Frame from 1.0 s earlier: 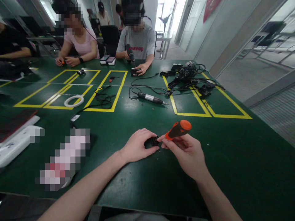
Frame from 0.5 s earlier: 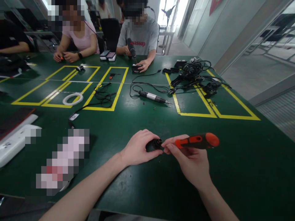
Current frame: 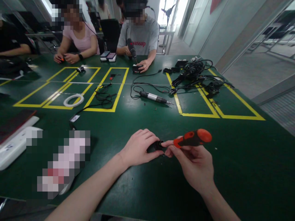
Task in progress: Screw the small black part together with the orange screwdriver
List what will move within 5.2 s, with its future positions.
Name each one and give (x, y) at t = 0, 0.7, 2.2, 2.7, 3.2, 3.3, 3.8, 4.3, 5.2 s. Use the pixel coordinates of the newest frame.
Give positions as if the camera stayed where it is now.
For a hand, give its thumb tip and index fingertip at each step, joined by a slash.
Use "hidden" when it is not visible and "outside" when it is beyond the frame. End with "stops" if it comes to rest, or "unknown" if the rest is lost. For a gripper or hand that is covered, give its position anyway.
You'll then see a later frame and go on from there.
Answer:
orange and black screwdriver: (183, 141) (178, 148) (188, 136) (184, 145) (195, 145) (192, 149) (188, 142) (187, 155) (191, 144)
right hand: (168, 146)/(167, 144) (167, 148)/(164, 151) (173, 145)/(169, 146) (167, 146)/(169, 151) (173, 145)/(173, 151) (170, 146)/(173, 155) (173, 145)/(169, 150) (171, 151)/(172, 157) (177, 146)/(173, 148)

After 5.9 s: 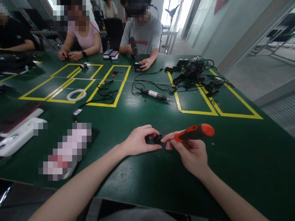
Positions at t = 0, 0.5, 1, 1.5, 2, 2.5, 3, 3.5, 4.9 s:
orange and black screwdriver: (183, 136) (178, 138) (178, 132) (177, 135) (178, 131) (177, 132) (181, 133) (177, 129) (174, 133)
right hand: (169, 137)/(168, 143) (167, 139)/(166, 144) (170, 135)/(167, 138) (164, 138)/(163, 142) (167, 135)/(166, 136) (165, 137)/(165, 138) (165, 137)/(165, 137) (168, 136)/(162, 137) (165, 138)/(165, 144)

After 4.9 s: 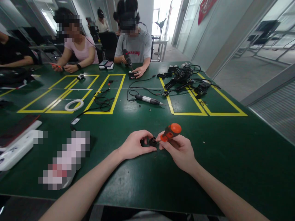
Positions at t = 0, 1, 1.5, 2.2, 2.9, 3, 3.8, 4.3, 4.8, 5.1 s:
right hand: (159, 140)/(159, 146) (160, 139)/(158, 145) (157, 142)/(159, 145) (160, 139)/(158, 143) (161, 142)/(156, 144) (159, 142)/(156, 140) (160, 140)/(159, 142) (160, 140)/(157, 148) (161, 137)/(158, 145) (160, 142)/(157, 144)

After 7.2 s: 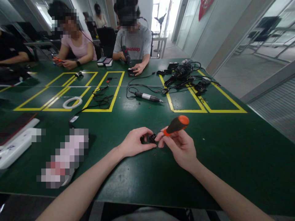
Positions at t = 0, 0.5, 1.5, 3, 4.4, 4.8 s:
right hand: (163, 136)/(159, 136) (165, 133)/(159, 136) (166, 132)/(159, 138) (164, 133)/(160, 136) (165, 133)/(161, 131) (163, 136)/(162, 137)

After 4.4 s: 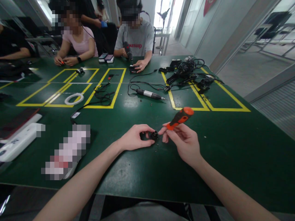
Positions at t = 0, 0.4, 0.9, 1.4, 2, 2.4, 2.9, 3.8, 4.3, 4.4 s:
orange and black screwdriver: (174, 124) (174, 129) (174, 125) (173, 129) (172, 127) (174, 127) (173, 129) (176, 124) (179, 123) (184, 121)
right hand: (166, 130)/(163, 128) (164, 132)/(163, 134) (165, 130)/(163, 132) (163, 133)/(164, 135) (165, 131)/(163, 136) (163, 132)/(163, 134) (161, 133)/(163, 135) (165, 130)/(166, 130) (167, 128)/(162, 129) (172, 124)/(167, 126)

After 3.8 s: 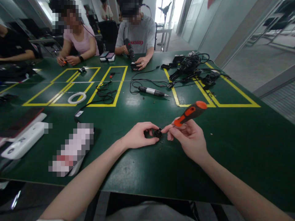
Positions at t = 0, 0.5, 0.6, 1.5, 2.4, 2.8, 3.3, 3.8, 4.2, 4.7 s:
orange and black screwdriver: (181, 120) (184, 119) (190, 117) (172, 126) stops
small black plastic housing: (153, 133) (153, 134) (153, 135) (153, 130) (145, 138) (141, 142) stops
flat black part with connector: hidden hidden hidden (154, 118) (178, 125) (181, 124) (188, 119) (174, 116) (202, 123) (284, 127)
left hand: (157, 140)/(159, 134) (158, 139)/(159, 133) (158, 140)/(160, 133) (161, 128)/(157, 122) (151, 117)/(152, 113) (151, 119)/(153, 116) (138, 104)/(144, 112) (140, 104)/(145, 113) stops
right hand: (169, 128)/(171, 127) (171, 125)/(166, 127) (177, 121)/(171, 123) (160, 128)/(158, 121) (174, 113)/(178, 121) (171, 120)/(174, 125) (177, 113)/(179, 119) (170, 116)/(169, 112) (194, 127)/(198, 118) (259, 124)/(284, 119)

